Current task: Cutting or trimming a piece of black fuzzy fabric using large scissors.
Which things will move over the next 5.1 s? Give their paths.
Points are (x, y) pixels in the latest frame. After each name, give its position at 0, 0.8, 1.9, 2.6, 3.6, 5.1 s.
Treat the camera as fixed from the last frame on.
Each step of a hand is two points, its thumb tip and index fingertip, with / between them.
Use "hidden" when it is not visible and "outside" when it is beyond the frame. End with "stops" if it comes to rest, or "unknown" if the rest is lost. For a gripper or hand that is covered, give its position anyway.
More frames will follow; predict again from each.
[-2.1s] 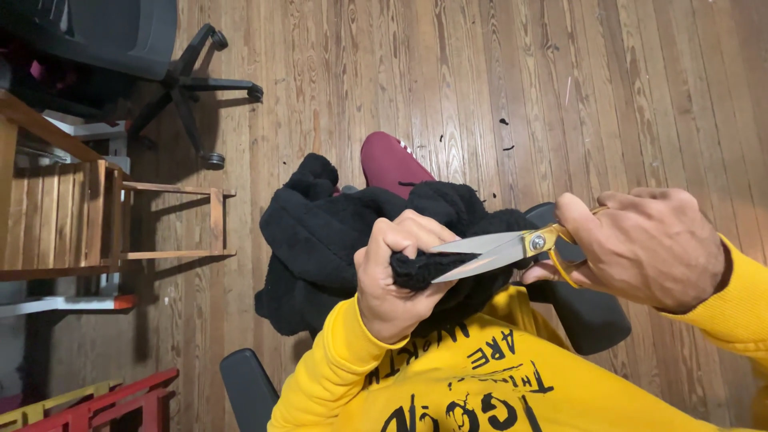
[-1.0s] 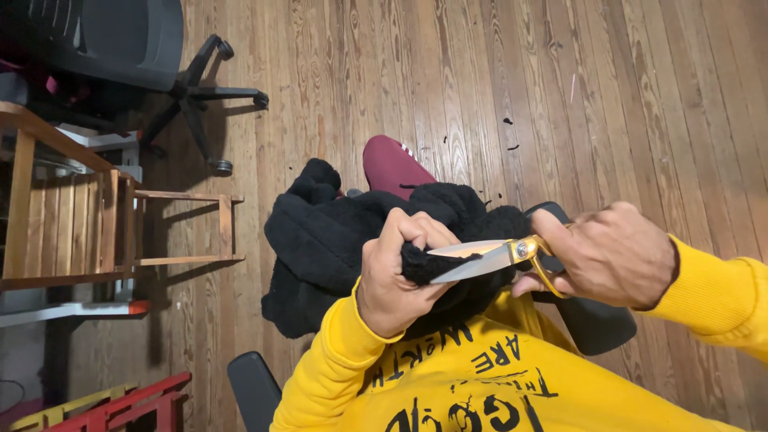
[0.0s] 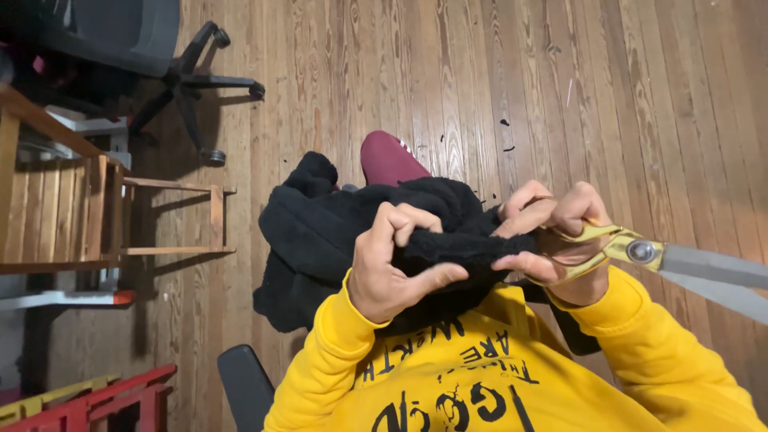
large gold-handled scissors: (642, 252) (602, 226) (536, 258) (529, 254) (526, 250) (512, 256)
left hand: (461, 269)/(412, 235) (460, 258)/(436, 233) (467, 281)/(455, 263) (474, 266)/(460, 249) (490, 265)/(473, 244) (485, 268)/(471, 250)
right hand: (495, 264)/(563, 225) (488, 246)/(546, 208) (543, 294)/(588, 237) (534, 308)/(552, 245) (528, 301)/(549, 243) (513, 298)/(529, 266)

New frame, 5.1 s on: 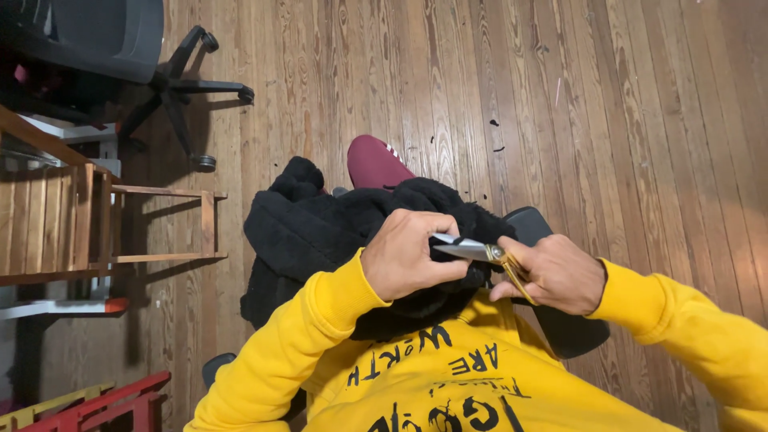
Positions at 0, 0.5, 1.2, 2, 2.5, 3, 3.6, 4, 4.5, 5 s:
large gold-handled scissors: (493, 253) (524, 227) (593, 226) (512, 245) (509, 238) (506, 245) (504, 248) stops
black fuzzy fabric: (354, 240) (359, 238) (348, 241) (326, 253) (328, 256) (328, 256) (332, 254) stops
left hand: (463, 265)/(449, 247) (470, 255)/(459, 239) (427, 253)/(425, 229) (438, 262)/(388, 226) (442, 272)/(396, 220) (438, 272)/(415, 233) (434, 273)/(426, 251) (437, 270)/(425, 252) (443, 272)/(425, 252) (450, 274)/(430, 256)
right hand: (494, 295)/(511, 263) (495, 260)/(502, 236) (477, 254)/(525, 216) (505, 260)/(526, 217) (519, 257)/(542, 216) (516, 290)/(529, 232) (505, 302)/(518, 234) (510, 306)/(519, 256) (503, 299)/(521, 242) (497, 297)/(520, 243)

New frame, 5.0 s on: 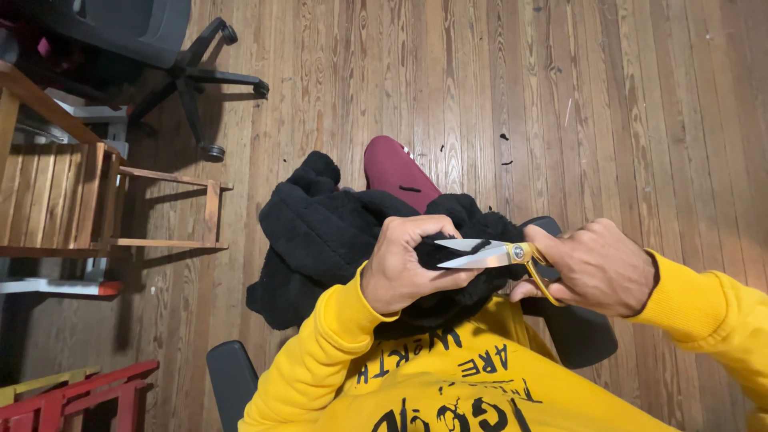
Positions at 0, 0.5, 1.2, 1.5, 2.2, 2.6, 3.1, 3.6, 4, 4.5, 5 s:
large gold-handled scissors: (517, 253) (513, 250) (508, 251) (505, 252) (501, 251) (572, 177) (607, 195) (640, 220) (576, 241) (547, 244) (529, 251)
black fuzzy fabric: (360, 242) (364, 243) (366, 243) (368, 243) (373, 242) (374, 243) (371, 249) (376, 249) (376, 252) (378, 253) (383, 253)
left hand: (475, 271)/(455, 252) (477, 268)/(459, 251) (483, 270)/(463, 252) (479, 269)/(462, 250) (481, 266)/(463, 248) (481, 258)/(460, 240) (450, 262)/(444, 194) (453, 280)/(400, 231) (449, 263)/(386, 227) (457, 274)/(393, 230) (465, 275)/(404, 222)
right hand: (514, 299)/(539, 247) (514, 297)/(538, 241) (509, 301)/(526, 237) (507, 299)/(524, 246) (501, 293)/(522, 248) (522, 233)/(541, 212) (504, 254)/(545, 212) (522, 257)/(565, 218) (518, 272)/(566, 220) (544, 278)/(586, 228) (535, 299)/(567, 240)

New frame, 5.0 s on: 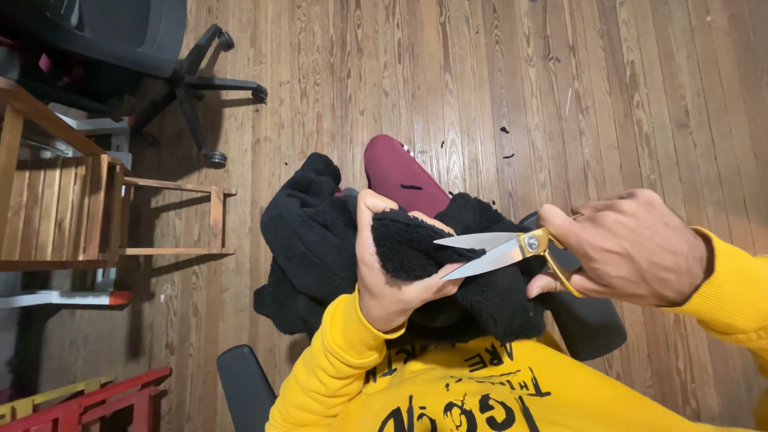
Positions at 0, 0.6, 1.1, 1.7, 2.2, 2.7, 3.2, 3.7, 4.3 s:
large gold-handled scissors: (532, 244) (526, 248) (522, 252) (521, 252) (518, 253) (514, 252) (517, 249) (513, 252) (511, 254)
black fuzzy fabric: (382, 252) (384, 251) (386, 249) (397, 248) stops
left hand: (466, 271)/(402, 220) (464, 266)/(400, 228) (464, 266)/(400, 229) (472, 260)/(412, 236) (471, 254)/(418, 239) (465, 275)/(404, 227) (460, 260)/(407, 236) (463, 262)/(409, 238) (467, 259)/(417, 230)
right hand: (539, 292)/(569, 231) (526, 296)/(550, 232) (523, 306)/(542, 252) (524, 303)/(540, 255) (525, 303)/(542, 246) (516, 294)/(534, 254) (515, 299)/(537, 245) (518, 304)/(542, 240) (510, 310)/(530, 246)

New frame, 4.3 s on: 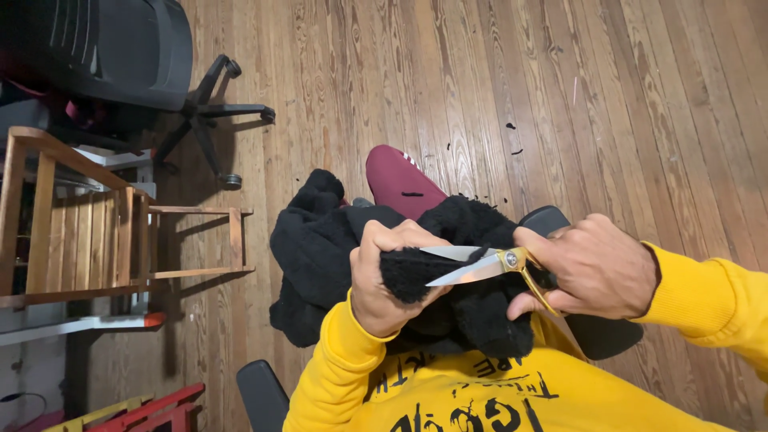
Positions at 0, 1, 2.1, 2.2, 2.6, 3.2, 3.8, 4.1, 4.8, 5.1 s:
large gold-handled scissors: (510, 259) (504, 259) (601, 203) (614, 212) (611, 274) (537, 252) (525, 258) (520, 260) (512, 263) (506, 263)
black fuzzy fabric: (386, 264) (388, 265) (403, 268) (403, 266) (391, 264) (380, 260) (380, 262) (383, 264) (394, 264) (398, 266)
left hand: (458, 271)/(404, 247) (466, 276)/(415, 246) (474, 275)/(441, 232) (449, 264)/(437, 229) (447, 273)/(415, 252) (461, 282)/(410, 270) (461, 289)/(405, 270) (458, 285)/(410, 267) (468, 280)/(416, 261) (470, 278)/(418, 258)
right hand: (513, 317)/(529, 250) (510, 312)/(522, 248) (484, 259)/(532, 214) (492, 262)/(543, 217) (478, 271)/(537, 236) (518, 291)/(559, 228) (532, 305)/(554, 236) (525, 306)/(541, 250) (518, 310)/(536, 250) (513, 307)/(530, 248)

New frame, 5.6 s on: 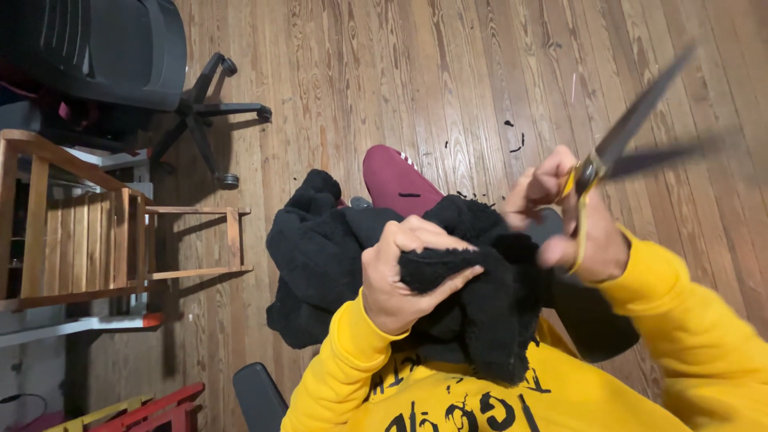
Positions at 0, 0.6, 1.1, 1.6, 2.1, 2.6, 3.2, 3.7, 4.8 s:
large gold-handled scissors: (589, 173) (594, 240) (529, 250) (524, 254) (519, 258) (511, 257) (506, 255) (500, 254) (586, 169)
black fuzzy fabric: (394, 266) (382, 262) (373, 264) (377, 265) (381, 269) (382, 269) (388, 270) stops
left hand: (477, 269)/(425, 252) (458, 268)/(414, 254) (453, 278)/(382, 256) (458, 287)/(389, 256) (460, 280)/(400, 250) (465, 279)/(404, 246) (474, 272)/(411, 244) (476, 269)/(416, 240) (496, 257)/(445, 230)
right hand: (540, 250)/(545, 196) (485, 272)/(531, 228) (526, 285)/(573, 229) (541, 295)/(567, 228) (529, 301)/(549, 234) (515, 298)/(540, 240) (506, 292)/(536, 235) (503, 297)/(525, 240) (526, 242)/(542, 189)

